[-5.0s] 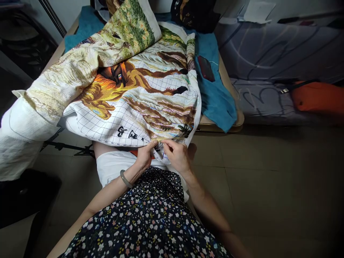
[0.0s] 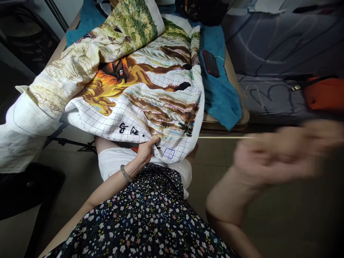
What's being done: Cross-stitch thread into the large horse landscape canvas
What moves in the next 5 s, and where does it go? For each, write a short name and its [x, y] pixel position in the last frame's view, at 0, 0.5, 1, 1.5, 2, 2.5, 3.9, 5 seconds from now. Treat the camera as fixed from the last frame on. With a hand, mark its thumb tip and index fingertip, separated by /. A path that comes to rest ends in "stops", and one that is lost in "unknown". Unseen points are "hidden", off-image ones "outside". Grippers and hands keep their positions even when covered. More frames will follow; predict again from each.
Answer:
needle with pale yellow thread: [322, 130] [201, 138] [162, 140] [161, 139] [159, 141] [159, 140] [162, 139] [159, 141]

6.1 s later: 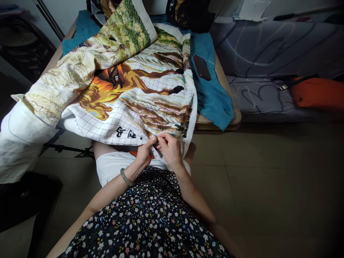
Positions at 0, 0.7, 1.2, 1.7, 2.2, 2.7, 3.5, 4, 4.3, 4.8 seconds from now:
needle with pale yellow thread: [158, 136] [189, 147] [161, 142] [159, 141] [157, 144] [157, 143] [157, 143] [159, 141] [161, 138] [184, 142]
right hand: [159, 137]/[157, 138] [199, 134]/[196, 138] [162, 144]/[159, 143] [160, 143]/[158, 145] [158, 144]/[158, 147] [158, 144]/[157, 146] [159, 144]/[157, 146] [159, 140]/[164, 138] [169, 134]/[168, 137] [190, 137]/[188, 140]

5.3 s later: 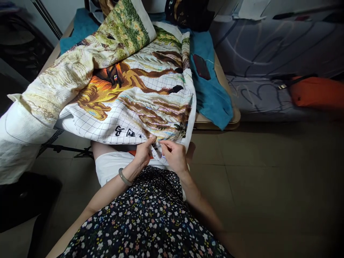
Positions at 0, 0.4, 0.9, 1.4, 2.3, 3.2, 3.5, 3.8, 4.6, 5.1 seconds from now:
needle with pale yellow thread: [160, 142] [159, 142] [156, 144] [156, 143] [157, 143] [231, 130] [162, 143] [161, 142] [157, 144] [158, 143]
left hand: [156, 137]/[153, 134] [157, 138]/[153, 135] [157, 137]/[153, 137] stops
right hand: [162, 144]/[158, 142] [160, 144]/[158, 144] [157, 145]/[157, 147] [158, 145]/[156, 146] [158, 143]/[159, 144] [230, 130]/[229, 135] [164, 145]/[159, 143] [164, 145]/[159, 143] [159, 146]/[158, 147] [158, 145]/[159, 145]

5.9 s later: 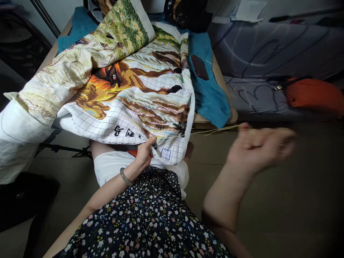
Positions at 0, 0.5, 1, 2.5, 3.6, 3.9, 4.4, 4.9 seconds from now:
needle with pale yellow thread: [279, 133] [161, 142] [159, 142] [171, 136] [161, 142] stops
right hand: [279, 130]/[266, 141] [163, 144]/[159, 142] [161, 144]/[159, 143] [183, 130]/[181, 133] [164, 144]/[158, 142] [160, 144]/[158, 144] [159, 145]/[157, 147] [158, 144]/[161, 144]

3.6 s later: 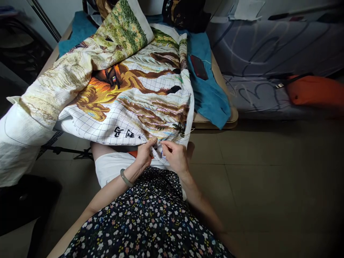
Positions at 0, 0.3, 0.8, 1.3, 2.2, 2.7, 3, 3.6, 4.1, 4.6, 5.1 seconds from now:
needle with pale yellow thread: [161, 143] [159, 142] [157, 144] [159, 143] [176, 132] [192, 127] [255, 130] [162, 142] [160, 142] [157, 144] [157, 144]
right hand: [164, 145]/[158, 143] [161, 145]/[158, 144] [159, 146]/[157, 147] [159, 145]/[161, 144] [178, 128]/[176, 131] [207, 121]/[203, 125] [248, 128]/[240, 134] [164, 146]/[159, 143] [161, 145]/[158, 144] stops

